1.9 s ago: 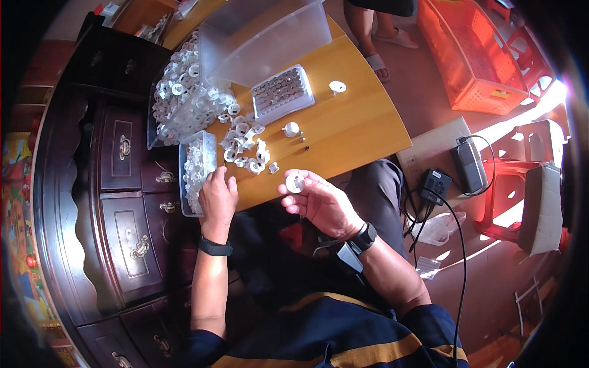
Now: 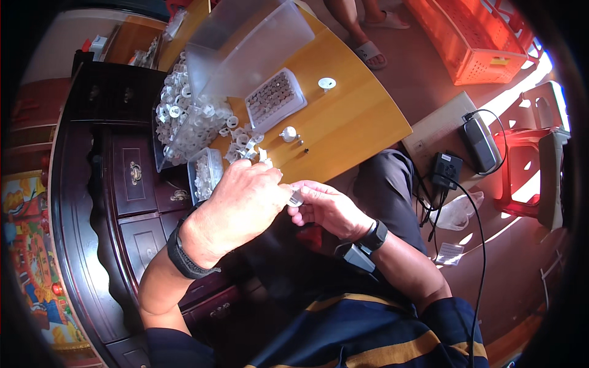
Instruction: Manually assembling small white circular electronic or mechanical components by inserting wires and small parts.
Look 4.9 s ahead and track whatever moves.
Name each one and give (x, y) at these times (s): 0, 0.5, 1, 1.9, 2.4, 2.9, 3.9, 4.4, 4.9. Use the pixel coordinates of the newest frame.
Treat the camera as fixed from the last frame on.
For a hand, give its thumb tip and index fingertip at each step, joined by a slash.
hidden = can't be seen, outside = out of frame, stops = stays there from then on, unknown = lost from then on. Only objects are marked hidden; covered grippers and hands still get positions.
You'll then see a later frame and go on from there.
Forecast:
left hand: (273, 200)/(278, 196) (273, 195)/(276, 194) (268, 195)/(280, 188) (274, 191)/(277, 187) (274, 189)/(279, 186) (286, 186)/(281, 187) (279, 195)/(278, 193) (286, 199)/(280, 199) (268, 196)/(273, 191)

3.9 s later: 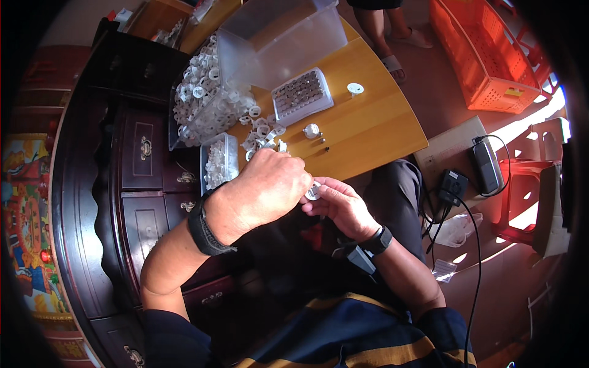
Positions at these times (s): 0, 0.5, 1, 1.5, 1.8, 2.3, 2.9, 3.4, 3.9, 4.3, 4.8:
white round plastic housing: (313, 191) (316, 194) (314, 190) (314, 189) hidden hidden hidden (353, 151) (397, 103) (400, 70) (413, 52)
needle tool with blue collar: hidden hidden (306, 182) hidden hidden hidden hidden hidden (325, 244) (313, 243) (301, 241)
left hand: (297, 187)/(296, 185) (303, 192)/(297, 191) (289, 185)/(295, 181) (305, 183)/(305, 181) (332, 188)/(343, 180) (341, 180)/(353, 176) (345, 174)/(345, 170) (325, 164)/(322, 163) (313, 242)/(319, 239) (299, 260)/(305, 255) (293, 246)/(296, 241)
right hand: (323, 184)/(306, 183) (323, 187)/(306, 184) (324, 185)/(307, 183) (325, 184)/(308, 183) (334, 182)/(316, 177) (356, 165)/(338, 154) (363, 155)/(350, 146) (367, 147)/(353, 142) (405, 105)/(395, 94) (408, 71)/(401, 65) (422, 56)/(416, 50)

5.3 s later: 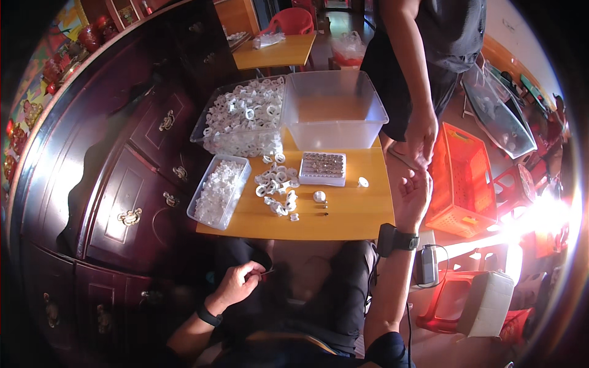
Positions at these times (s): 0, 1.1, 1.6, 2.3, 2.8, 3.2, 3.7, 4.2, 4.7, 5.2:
needle tool with blue collar: (266, 272) (247, 206) stops
white round plastic housing: hidden hidden (308, 242) (317, 252) (313, 255) (316, 247) (317, 243) (317, 240) stops
small metal component: (327, 205) (327, 205) (327, 205) hidden hidden hidden hidden hidden hidden (297, 231)
left hand: (257, 274)/(262, 270) (285, 216)/(285, 206) (305, 253)/(308, 240) (321, 207)/(328, 201) (317, 214)/(323, 207) (302, 236)/(308, 219) (298, 240)/(304, 233) (299, 238)/(299, 235) (295, 237)/(296, 234) (291, 231)/(294, 228)
right hand: (424, 172)/(420, 169) (319, 238)/(316, 235) (312, 245)/(307, 242) (317, 253)/(315, 248) (312, 256)/(311, 253) (315, 251)/(310, 243) (325, 242)/(314, 235) (326, 242)/(316, 232) stops

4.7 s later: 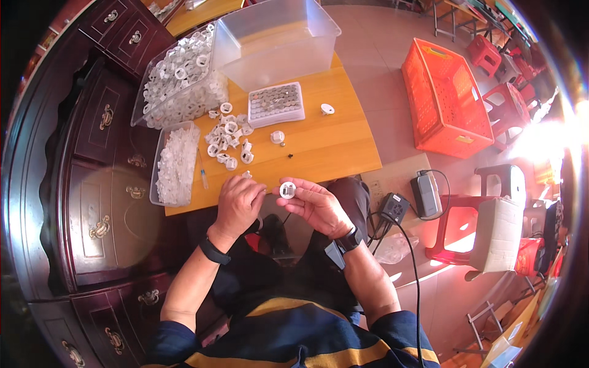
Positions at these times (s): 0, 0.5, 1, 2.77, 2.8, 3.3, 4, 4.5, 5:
small metal component: hidden (261, 186) (281, 189) hidden hidden hidden hidden hidden hidden
small silver button cell: (283, 144) (283, 144) (283, 144) hidden hidden (281, 187) hidden hidden hidden
left hand: (264, 192)/(263, 189) (256, 187)/(258, 183) (274, 191)/(275, 189) (283, 153)/(284, 145) (282, 156)/(282, 147) (274, 196)/(277, 187) (285, 189)/(286, 186) (286, 193)/(283, 189) (284, 192)/(281, 190)

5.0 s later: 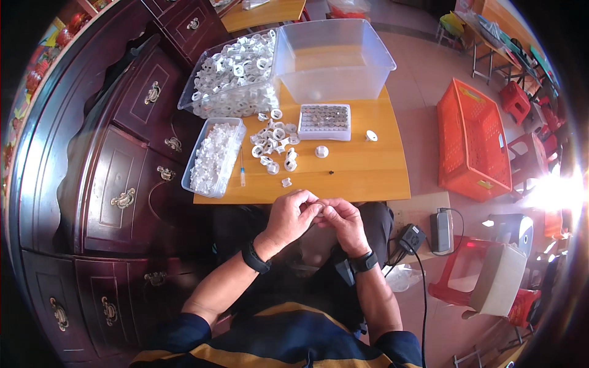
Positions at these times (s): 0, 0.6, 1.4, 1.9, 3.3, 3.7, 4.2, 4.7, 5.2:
left hand: (318, 205)/(315, 202) (314, 205)/(321, 196) (313, 204)/(317, 198) (313, 204)/(315, 199) (285, 204)/(283, 188) (266, 209)/(263, 201) (216, 168)/(215, 165) (221, 168)/(220, 165) (271, 192)/(273, 191)
right hand: (328, 208)/(320, 204) (330, 203)/(321, 199) (327, 206)/(321, 200) (328, 206)/(321, 201) (336, 200)/(325, 191) (332, 204)/(328, 197) (331, 210)/(328, 204) (332, 207)/(319, 198) (326, 206)/(315, 198)

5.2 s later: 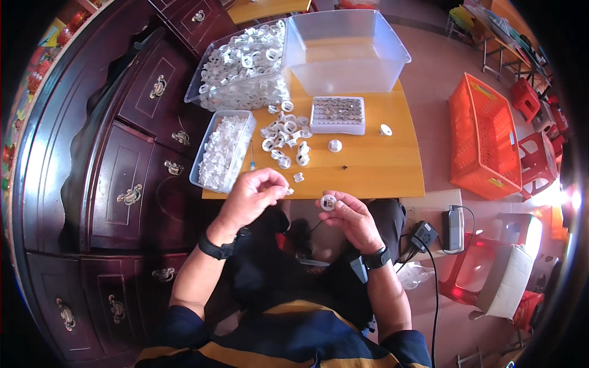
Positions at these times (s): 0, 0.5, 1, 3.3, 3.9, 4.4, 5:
white round plastic housing: (328, 202) (329, 202) (329, 202) (326, 202) (328, 201) (329, 197) (362, 179)
small white plastic insert: (290, 191) (325, 201) (328, 201) (324, 200) (326, 199) (343, 189) (361, 178)
left hand: (283, 188)/(284, 187) (321, 199)/(322, 199) (324, 200)/(323, 199) (317, 208)/(322, 182) (322, 211)/(329, 184) (326, 204)/(333, 181) (307, 216)/(311, 199)
right hand: (339, 202)/(327, 194) (339, 201)/(327, 193) (341, 200)/(328, 195) (329, 205)/(331, 194) (332, 205)/(335, 189) (336, 202)/(334, 183) (363, 184)/(365, 174)

